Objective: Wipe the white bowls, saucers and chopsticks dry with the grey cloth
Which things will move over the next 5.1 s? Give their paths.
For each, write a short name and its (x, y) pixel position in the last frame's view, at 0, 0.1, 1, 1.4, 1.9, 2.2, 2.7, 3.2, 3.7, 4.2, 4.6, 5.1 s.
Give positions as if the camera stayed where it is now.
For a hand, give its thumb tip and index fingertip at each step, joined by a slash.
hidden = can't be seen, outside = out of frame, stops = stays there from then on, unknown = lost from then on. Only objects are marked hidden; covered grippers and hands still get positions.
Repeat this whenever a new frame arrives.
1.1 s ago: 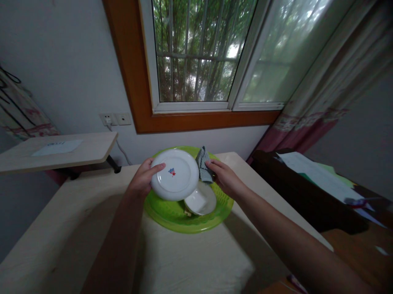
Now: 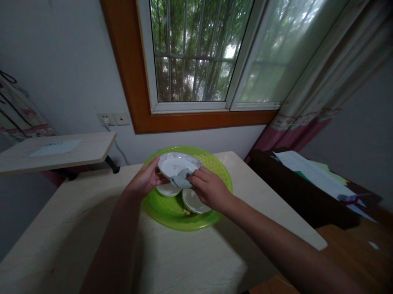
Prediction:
white saucer with floral pattern: (179, 167) (180, 167) (181, 177) (174, 167) (165, 164) (163, 164) (169, 167) (170, 169) (172, 172) (174, 174) stops
grey cloth: (182, 179) (180, 180) (175, 163) (185, 176) (198, 170) (198, 172) (196, 179) (198, 182) (197, 182) (197, 182) (198, 181) (200, 177)
left hand: (161, 158)/(168, 160) (164, 162)/(168, 159) (167, 171)/(170, 159) (161, 167)/(161, 155) (154, 166)/(151, 154) (151, 166)/(148, 154) (157, 168)/(153, 155) (158, 170)/(154, 157) (156, 175)/(160, 161) (156, 178)/(163, 169) stops
right hand: (192, 185)/(187, 184) (190, 187)/(185, 186) (184, 172)/(175, 166) (194, 179)/(189, 181) (206, 170)/(202, 172) (205, 173)/(202, 174) (204, 179)/(203, 180) (205, 181)/(203, 181) (205, 184)/(204, 182) (205, 184)/(202, 177) (206, 183)/(203, 177) (211, 181)/(207, 177)

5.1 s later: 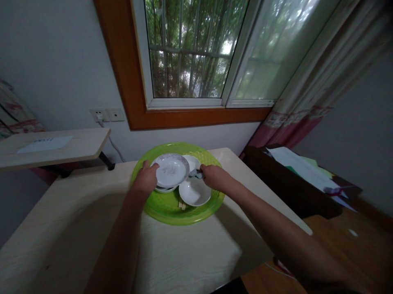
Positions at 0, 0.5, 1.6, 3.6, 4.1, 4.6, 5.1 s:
grey cloth: (196, 173) (209, 159) (197, 152) (190, 207) (198, 193) (198, 160) (197, 162)
white bowl: (195, 190) (204, 174) (190, 162) stops
pair of wooden chopsticks: (184, 207) (184, 207) (184, 207) hidden (186, 191) (179, 168) (173, 165)
left hand: (151, 176)/(159, 168) (155, 176)/(159, 166) (154, 175)/(160, 167) (159, 177)/(162, 171) (160, 174)/(162, 169) (176, 177)/(177, 180) (162, 171)/(164, 172)
right hand: (206, 176)/(202, 173) (218, 164)/(215, 159) (204, 156)/(203, 153) (190, 204)/(183, 208) (194, 194)/(190, 192) (193, 158)/(195, 154) (200, 151)/(202, 157)

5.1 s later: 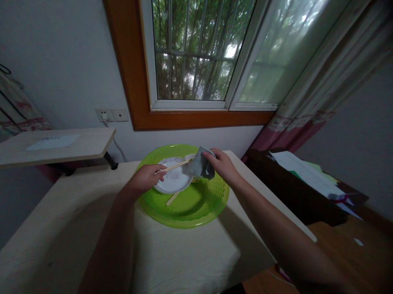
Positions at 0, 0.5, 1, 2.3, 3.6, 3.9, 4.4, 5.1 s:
grey cloth: (201, 164) (206, 151) (177, 172) (184, 164) (181, 167) (190, 164) (183, 163) (181, 152)
pair of wooden chopsticks: (176, 166) (174, 172) (165, 175) (185, 151) (169, 166) (172, 163) (172, 165) (182, 153)
left hand: (166, 171)/(167, 173) (164, 176)/(162, 179) (166, 176)/(163, 180) (171, 168)/(170, 172) (159, 165)/(158, 173) (150, 161)/(150, 167) (166, 166)/(166, 171) (168, 161)/(167, 166)
right hand: (204, 153)/(206, 159) (208, 148)/(207, 153) (181, 177)/(178, 174) (187, 158)/(191, 159) (185, 168)/(179, 164) (194, 165)/(189, 161) (190, 164)/(184, 161) (188, 164)/(179, 161)

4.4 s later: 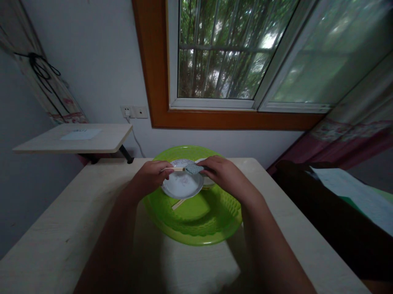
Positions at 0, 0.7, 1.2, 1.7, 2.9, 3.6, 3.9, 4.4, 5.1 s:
grey cloth: (193, 168) (192, 157) (193, 159) (201, 154) (199, 158) (196, 160) (202, 156) stops
pair of wooden chopsticks: (181, 169) (193, 158) (198, 157) (190, 161) (197, 160) stops
right hand: (201, 171)/(195, 167) (198, 171)/(188, 166) (192, 182)/(181, 175) (198, 175)/(189, 167) (197, 174)/(188, 173) (195, 176)/(186, 176) (198, 171)/(190, 172) (199, 171)/(191, 173) (200, 170)/(192, 171)

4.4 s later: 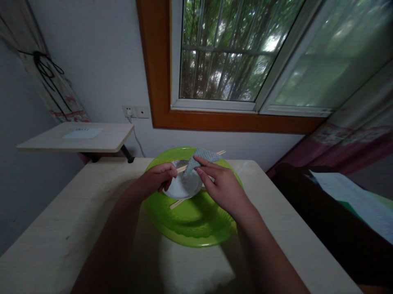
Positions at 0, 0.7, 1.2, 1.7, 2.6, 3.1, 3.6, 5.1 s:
grey cloth: (200, 159) (202, 158) (198, 159) (192, 162) (204, 157) (205, 155) (202, 157) (190, 167)
right hand: (199, 172)/(191, 174) (201, 172)/(192, 172) (198, 173)/(188, 173) (192, 182)/(181, 174) (199, 176)/(190, 168) (201, 172)/(192, 164) (199, 173)/(192, 162) (189, 189)/(179, 174)

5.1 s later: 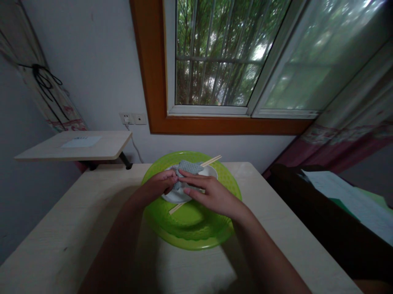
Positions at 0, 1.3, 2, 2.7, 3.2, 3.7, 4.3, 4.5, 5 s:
grey cloth: (187, 171) (191, 191) (205, 181) (187, 187) (187, 189) stops
pair of wooden chopsticks: (196, 168) (197, 190) (191, 192) (198, 184) (197, 185) (195, 187) (195, 184) (195, 185) (196, 188)
left hand: (178, 178)/(172, 187) (178, 201)/(175, 211) (178, 201)/(177, 209) (175, 199)/(172, 209) (172, 202)/(170, 213) (171, 205)/(170, 214) (173, 204)/(172, 213) stops
right hand: (186, 192)/(177, 179) (190, 209)/(182, 197) (200, 199)/(193, 185) (184, 214)/(174, 197) (185, 217)/(176, 199) (188, 217)/(178, 199) (184, 216)/(176, 198) (188, 211)/(179, 196) (189, 216)/(178, 199)

